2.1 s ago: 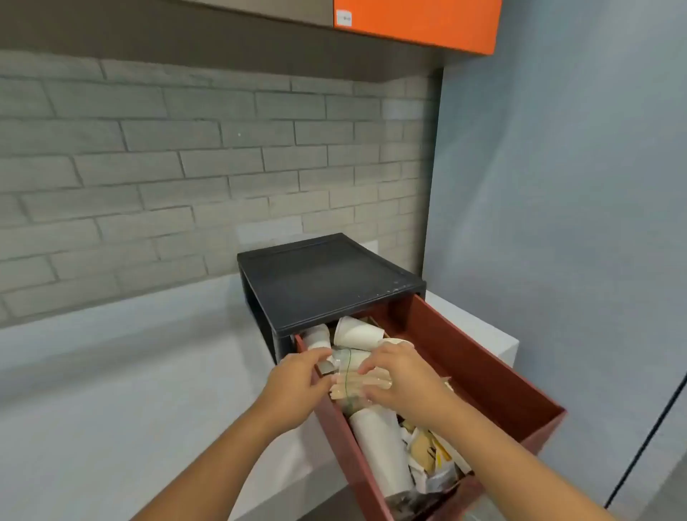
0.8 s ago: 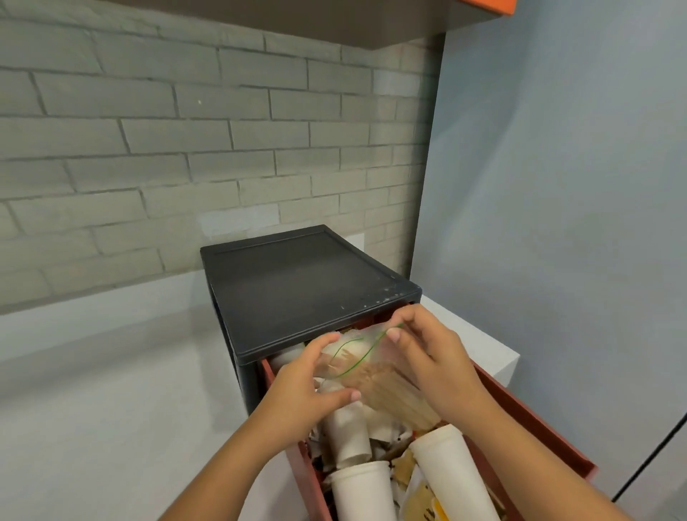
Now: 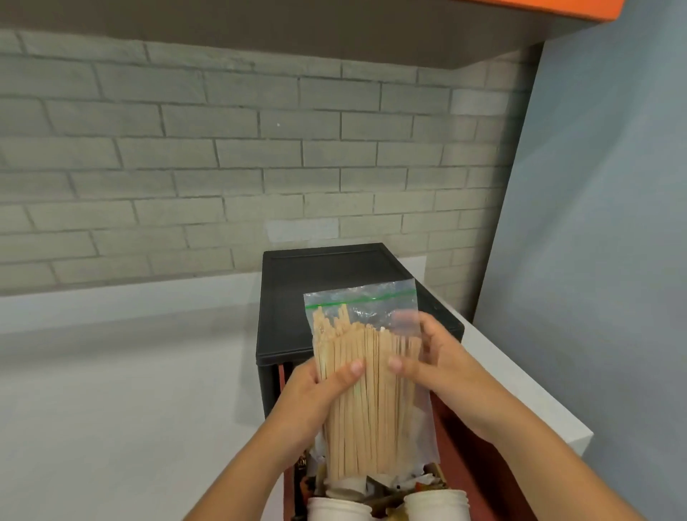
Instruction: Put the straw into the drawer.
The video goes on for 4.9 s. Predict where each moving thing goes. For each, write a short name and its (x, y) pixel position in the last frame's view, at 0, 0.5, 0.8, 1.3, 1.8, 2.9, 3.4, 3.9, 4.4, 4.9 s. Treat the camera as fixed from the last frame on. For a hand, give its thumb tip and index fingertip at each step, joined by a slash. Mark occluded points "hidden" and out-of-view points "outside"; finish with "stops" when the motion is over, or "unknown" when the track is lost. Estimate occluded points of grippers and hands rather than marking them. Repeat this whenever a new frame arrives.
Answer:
clear zip bag of wooden stirrers: (370, 387) (390, 375) (392, 377) (367, 403) (344, 418) (363, 393) (360, 376) (355, 361) (353, 346) (353, 346)
left hand: (363, 365)/(366, 355) (371, 380)/(362, 347) (363, 381)/(358, 352) (373, 389)/(362, 366) (322, 370)/(324, 342) (335, 324)/(353, 326) (341, 310)/(346, 303) (349, 301)/(363, 294) (321, 277)/(349, 282) (331, 294)/(338, 290)
right hand: (381, 358)/(383, 318) (404, 363)/(399, 345) (424, 360)/(414, 353) (375, 378)/(367, 354) (346, 370)/(347, 348) (365, 324)/(360, 312) (353, 310)/(357, 301) (343, 304)/(357, 279) (357, 270)/(358, 270) (361, 291)/(342, 288)

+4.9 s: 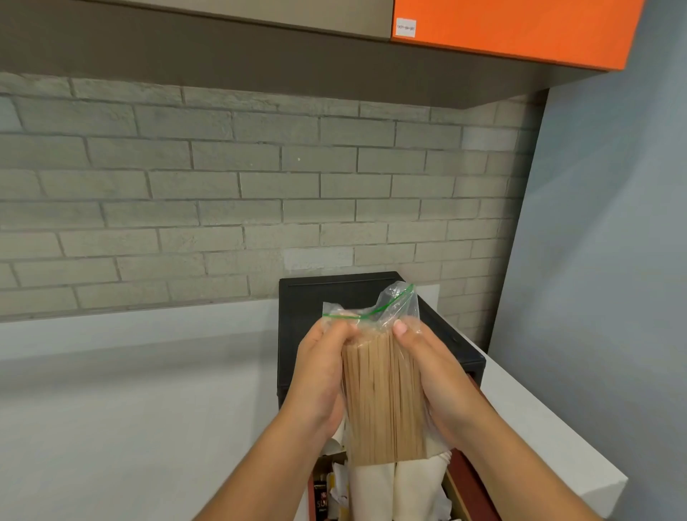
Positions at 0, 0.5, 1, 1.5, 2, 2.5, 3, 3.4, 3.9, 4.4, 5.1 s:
clear zip bag of wooden stirrers: (383, 380) (383, 382) (386, 371) (372, 364) (382, 372) (381, 374) (383, 361) (385, 353) (386, 370) (385, 377) (386, 382)
left hand: (359, 326)/(367, 323) (371, 328)/(363, 313) (360, 314)/(366, 311) (324, 307)/(337, 313) (331, 316)/(324, 289) (341, 306)/(346, 308) (353, 315)/(350, 317) (362, 326)/(364, 315) (366, 336)/(370, 334) (372, 332)/(381, 329) (363, 317)/(367, 319)
right hand: (392, 325)/(370, 321) (399, 315)/(363, 327) (425, 311)/(389, 314) (414, 331)/(409, 340) (410, 333)/(400, 332) (410, 359)/(407, 357) (432, 329)/(429, 315) (441, 335)/(435, 342) (411, 339)/(413, 335) (380, 354)/(393, 353) (387, 346)/(401, 370)

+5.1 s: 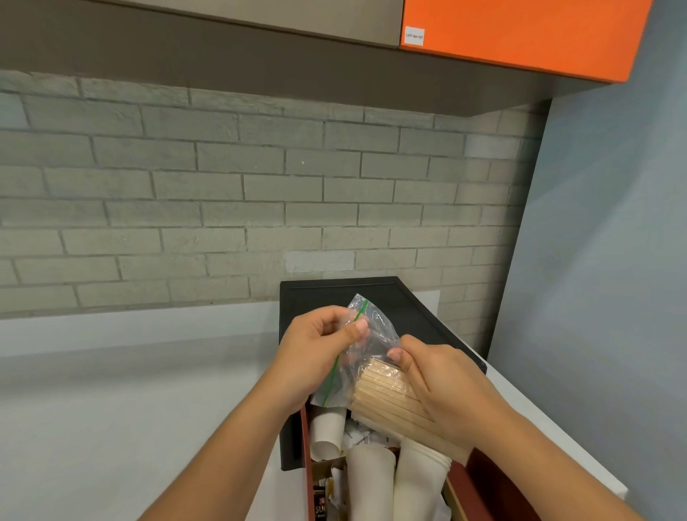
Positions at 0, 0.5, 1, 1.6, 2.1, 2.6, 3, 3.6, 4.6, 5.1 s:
clear zip bag of wooden stirrers: (389, 387) (394, 393) (397, 397) (396, 392) (397, 389) (395, 388) (396, 392) (399, 389) (408, 388) (409, 387)
left hand: (367, 321)/(371, 324) (362, 312)/(369, 329) (365, 309)/(374, 316) (359, 325)/(368, 337) (363, 322)/(375, 336) (358, 334)/(365, 354) (363, 324)/(373, 339) (359, 338)/(367, 356) (359, 343)/(370, 353) (360, 348)/(371, 361)
right hand: (390, 351)/(404, 375) (389, 362)/(396, 371) (398, 365)/(401, 373) (398, 358)/(405, 371) (406, 360)/(408, 369) (404, 360)/(406, 368) (405, 363)/(406, 371) (410, 360)/(414, 371) (421, 357)/(428, 378) (424, 357)/(429, 378)

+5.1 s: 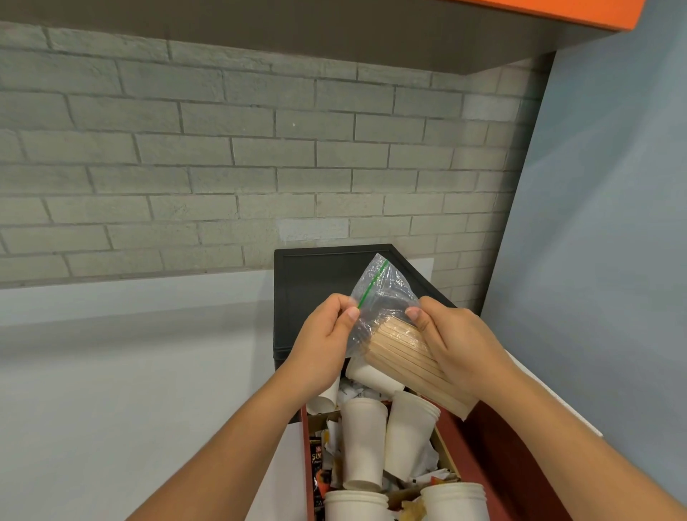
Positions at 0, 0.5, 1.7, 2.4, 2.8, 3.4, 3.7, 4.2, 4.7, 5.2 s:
clear zip bag of wooden stirrers: (400, 342) (391, 357) (376, 356) (386, 356) (386, 357) (396, 355) (395, 355) (391, 361) (388, 364) (361, 342)
left hand: (353, 306)/(363, 318) (360, 292)/(366, 301) (354, 285)/(363, 292) (351, 298)/(356, 302) (348, 295)/(354, 300) (342, 293)/(348, 304) (341, 294)/(347, 308) (355, 291)/(361, 307) (365, 288)/(369, 305) (324, 272)/(334, 289)
right hand: (415, 312)/(420, 333) (399, 295)/(397, 274) (353, 341)/(365, 294) (366, 340)/(377, 299) (367, 341)/(379, 301) (378, 337)/(392, 298) (376, 337)/(391, 298) (368, 345)/(381, 300) (364, 349)/(376, 302) (392, 345)/(392, 314)

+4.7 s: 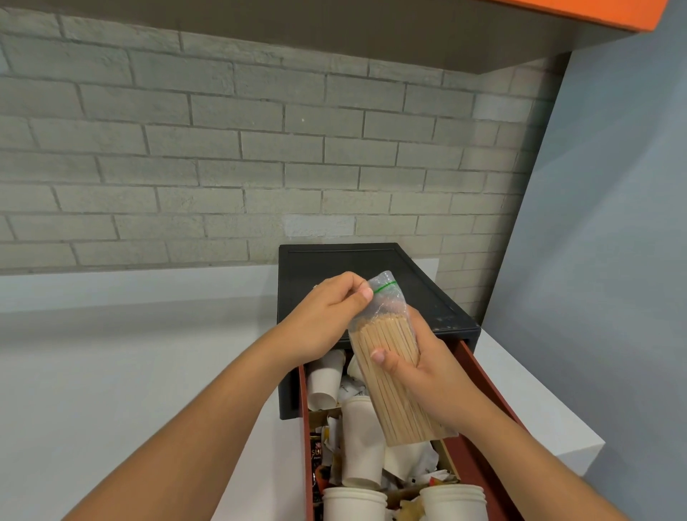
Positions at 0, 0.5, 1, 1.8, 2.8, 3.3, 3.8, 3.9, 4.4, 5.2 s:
clear zip bag of wooden stirrers: (392, 363) (365, 339) (363, 327) (349, 306) (359, 311) (367, 322) (374, 333) (384, 335) (391, 327) (380, 336)
left hand: (371, 286)/(374, 303) (329, 268)/(339, 285) (324, 278)/(329, 287) (299, 271)/(309, 285) (309, 258)/(325, 272) (329, 268)/(344, 278) (337, 253)/(321, 285) (310, 242)/(309, 271) (350, 287)/(355, 284) (341, 282)/(347, 297)
right hand: (369, 346)/(382, 300) (397, 344)/(396, 313) (413, 326)/(411, 336) (347, 363)/(374, 295) (360, 365)/(394, 292) (387, 368)/(394, 313) (389, 389)/(400, 332) (390, 388)/(401, 333) (380, 384)/(397, 330) (367, 395)/(395, 339)

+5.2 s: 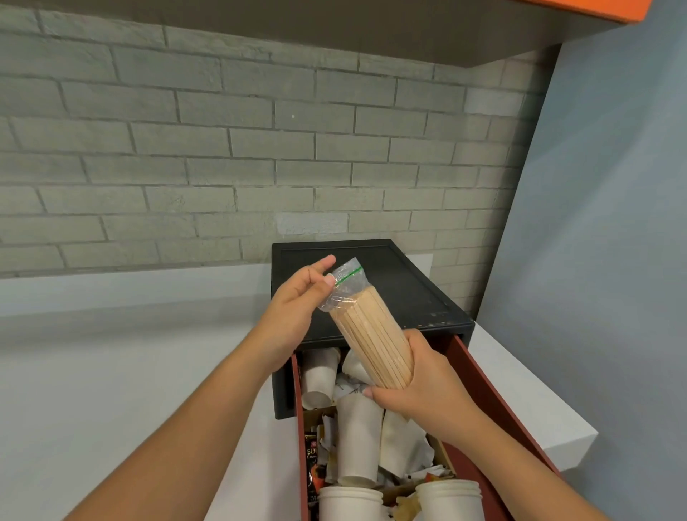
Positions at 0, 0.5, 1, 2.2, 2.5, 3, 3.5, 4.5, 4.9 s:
clear zip bag of wooden stirrers: (374, 333) (372, 337) (377, 344) (452, 353) (463, 368) (491, 410) (505, 502) outside outside
left hand: (333, 279)/(339, 294) (333, 271)/(337, 289) (347, 271)/(343, 286) (407, 273)/(412, 287) (418, 287)/(420, 303) (469, 345)/(462, 331) (501, 427)/(486, 402) (481, 478)/(486, 461) (473, 461)/(487, 469)
right hand: (361, 393)/(388, 336) (362, 390)/(387, 331) (361, 400)/(390, 336) (449, 398)/(437, 330) (466, 411)/(448, 352) (496, 434)/(479, 392) (506, 416)/(489, 382) stops

